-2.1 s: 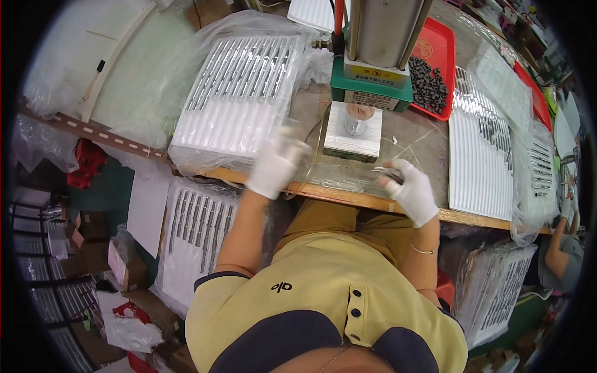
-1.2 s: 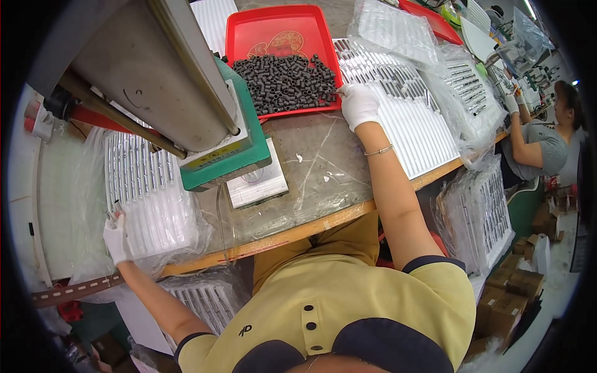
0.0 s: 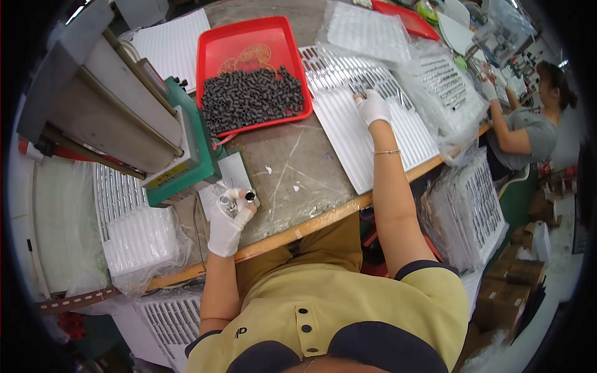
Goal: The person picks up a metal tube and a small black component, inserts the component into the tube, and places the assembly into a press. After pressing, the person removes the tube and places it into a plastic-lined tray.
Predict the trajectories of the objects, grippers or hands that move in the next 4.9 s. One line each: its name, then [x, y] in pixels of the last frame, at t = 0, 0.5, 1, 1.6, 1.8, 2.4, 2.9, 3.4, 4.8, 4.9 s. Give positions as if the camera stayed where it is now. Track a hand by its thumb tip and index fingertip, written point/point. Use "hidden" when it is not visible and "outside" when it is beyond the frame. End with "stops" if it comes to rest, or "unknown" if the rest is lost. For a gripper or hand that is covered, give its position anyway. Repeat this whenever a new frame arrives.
metal tweezers: [359, 94] [360, 90] [268, 208] [234, 176] [229, 175] [257, 210] [332, 141] [307, 104] [321, 107] [319, 107]
bunch of shiny metal tubes: [230, 201] [227, 207] [234, 218] [197, 201] [186, 195] [240, 226] [104, 230] [113, 231] [101, 239] [105, 242]
left hand: [253, 205]/[246, 196] [248, 204]/[241, 196] [254, 217]/[247, 210] [211, 183]/[205, 178] [193, 199]/[192, 193] [255, 229]/[242, 225] [111, 231]/[102, 229] [119, 228]/[116, 227] [105, 237]/[105, 235] [108, 237]/[108, 234]
right hand: [356, 98]/[361, 97] [354, 98]/[355, 98] [262, 209]/[260, 197] [227, 187]/[234, 177] [224, 190]/[232, 177] [252, 218]/[252, 210] [331, 146]/[329, 141] [316, 104]/[314, 105] [319, 108]/[320, 107] [320, 109]/[321, 108]

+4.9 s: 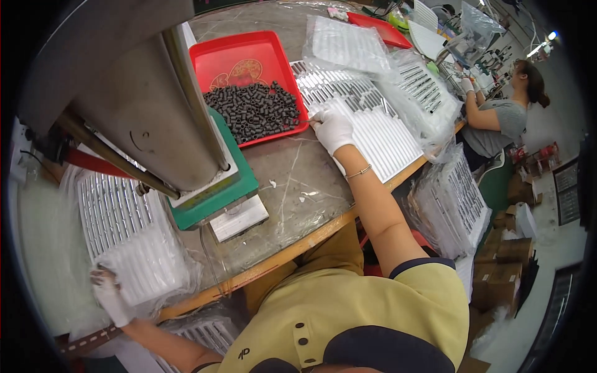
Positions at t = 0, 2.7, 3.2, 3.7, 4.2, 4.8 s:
metal tweezers: [312, 121] [357, 165] [321, 152] [305, 135] [302, 135] [325, 189]
bunch of shiny metal tubes: [101, 276] [281, 204] [275, 215] [267, 224] [266, 222] [293, 200]
small black component: hidden [336, 185] [336, 185] hidden hidden [314, 192]
left hand: [103, 271]/[103, 267] [298, 212]/[290, 204] [292, 218]/[283, 209] [284, 227]/[276, 216] [284, 225]/[277, 214] [302, 202]/[295, 193]
right hand: [313, 123]/[314, 122] [353, 172]/[354, 167] [322, 155]/[324, 155] [308, 139]/[310, 138] [303, 138]/[305, 137] [330, 187]/[329, 182]

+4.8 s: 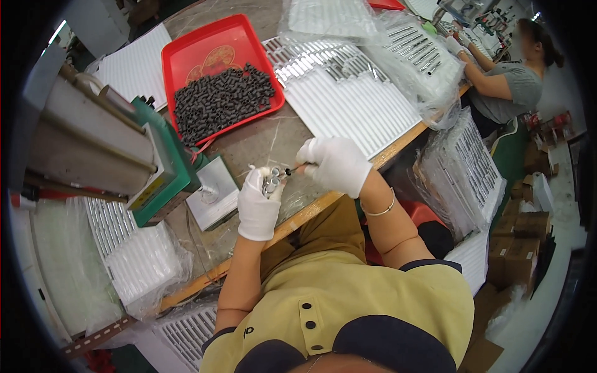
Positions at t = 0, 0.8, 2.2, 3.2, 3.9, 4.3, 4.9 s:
metal tweezers: [300, 167] [333, 77] [214, 181] [264, 209] [281, 94] [281, 94] [286, 175]
bunch of shiny metal tubes: [271, 182] [250, 184] [176, 208] [180, 250] [112, 276] [203, 237] [257, 195]
left hand: [282, 182]/[273, 174] [269, 187]/[261, 177] [181, 204]/[181, 201] [182, 245]/[171, 243] [121, 271]/[116, 272] [220, 236]/[207, 230] [274, 193]/[263, 187]
right hand: [306, 165]/[305, 159] [332, 83]/[337, 83] [213, 192]/[223, 184] [265, 217]/[262, 204] [285, 97]/[287, 93] [285, 95]/[286, 94] [304, 170]/[299, 166]

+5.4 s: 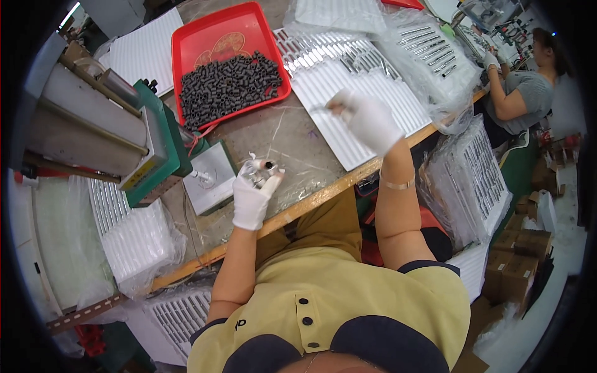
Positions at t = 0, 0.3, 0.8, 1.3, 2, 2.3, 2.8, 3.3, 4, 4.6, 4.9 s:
metal tweezers: [326, 108] [343, 68] [296, 151] [261, 187] [222, 171] [233, 195] [294, 147] [283, 83] [272, 150] [312, 162] [386, 70]
bunch of shiny metal tubes: [259, 174] [245, 185] [252, 179] [228, 201] [185, 205] [214, 213] [133, 203] [143, 201] [239, 183] [279, 178] [260, 175]
left hand: [281, 176]/[271, 168] [271, 189]/[261, 176] [272, 181]/[262, 173] [251, 197]/[233, 191] [201, 204]/[194, 200] [240, 219]/[226, 209] [148, 202]/[138, 199] [151, 203]/[145, 198] [255, 187]/[245, 180] [289, 179]/[283, 169] [281, 178]/[274, 165]
right hand: [337, 108]/[335, 106] [347, 70]/[355, 69] [298, 154]/[299, 146] [253, 196]/[255, 182] [217, 184]/[218, 163] [228, 206]/[220, 199] [292, 154]/[293, 146] [290, 84]/[290, 80] [290, 146]/[284, 140] [329, 156]/[325, 154] [381, 69]/[387, 69]

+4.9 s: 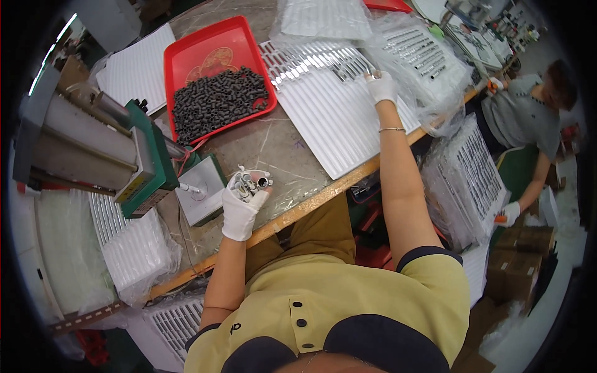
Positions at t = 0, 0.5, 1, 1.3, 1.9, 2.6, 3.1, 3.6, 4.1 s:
metal tweezers: [372, 76] [367, 73] [251, 204] [235, 200] [216, 184] [242, 221] [284, 166] [285, 160] [288, 158]
bunch of shiny metal tubes: [247, 186] [230, 195] [227, 209] [196, 210] [178, 209] [226, 245] [199, 361] [191, 351] [178, 357]
left hand: [267, 189]/[260, 177] [252, 195]/[244, 185] [249, 209]/[238, 202] [220, 207]/[200, 196] [193, 210]/[187, 202] [241, 254]/[232, 246] [211, 360]/[204, 360] [202, 352]/[191, 348] [177, 356]/[178, 358]
right hand: [367, 75]/[373, 75] [362, 81]/[364, 81] [245, 201]/[240, 191] [225, 204]/[226, 193] [211, 193]/[211, 176] [237, 227]/[237, 219] [278, 166]/[279, 166] [279, 163]/[282, 161] [284, 160]/[287, 159]

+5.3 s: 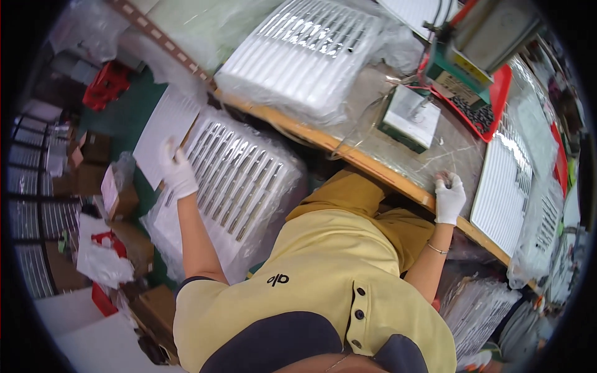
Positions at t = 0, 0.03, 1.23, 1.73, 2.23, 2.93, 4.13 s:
metal tweezers: [446, 179] [445, 179] [487, 139] [469, 185] [496, 218] [499, 235] [514, 244]
shiny metal tube: hidden hidden [409, 124] [449, 171] [448, 174] [448, 179] [442, 183]
white ridged tray of short tubes: [504, 186] [504, 186] [504, 186] [504, 186] [504, 186] [508, 194] [473, 211]
left hand: [180, 149]/[172, 138] [195, 136]/[188, 124] [407, 133]/[410, 123] [444, 174]/[451, 168] [446, 185]/[450, 177] [443, 184]/[447, 177] [437, 189]/[445, 180]
right hand: [439, 176]/[445, 173] [439, 177]/[447, 174] [485, 140]/[486, 140] [473, 194]/[473, 191] [484, 227]/[490, 224] [495, 229]/[495, 227] [511, 244]/[512, 248]

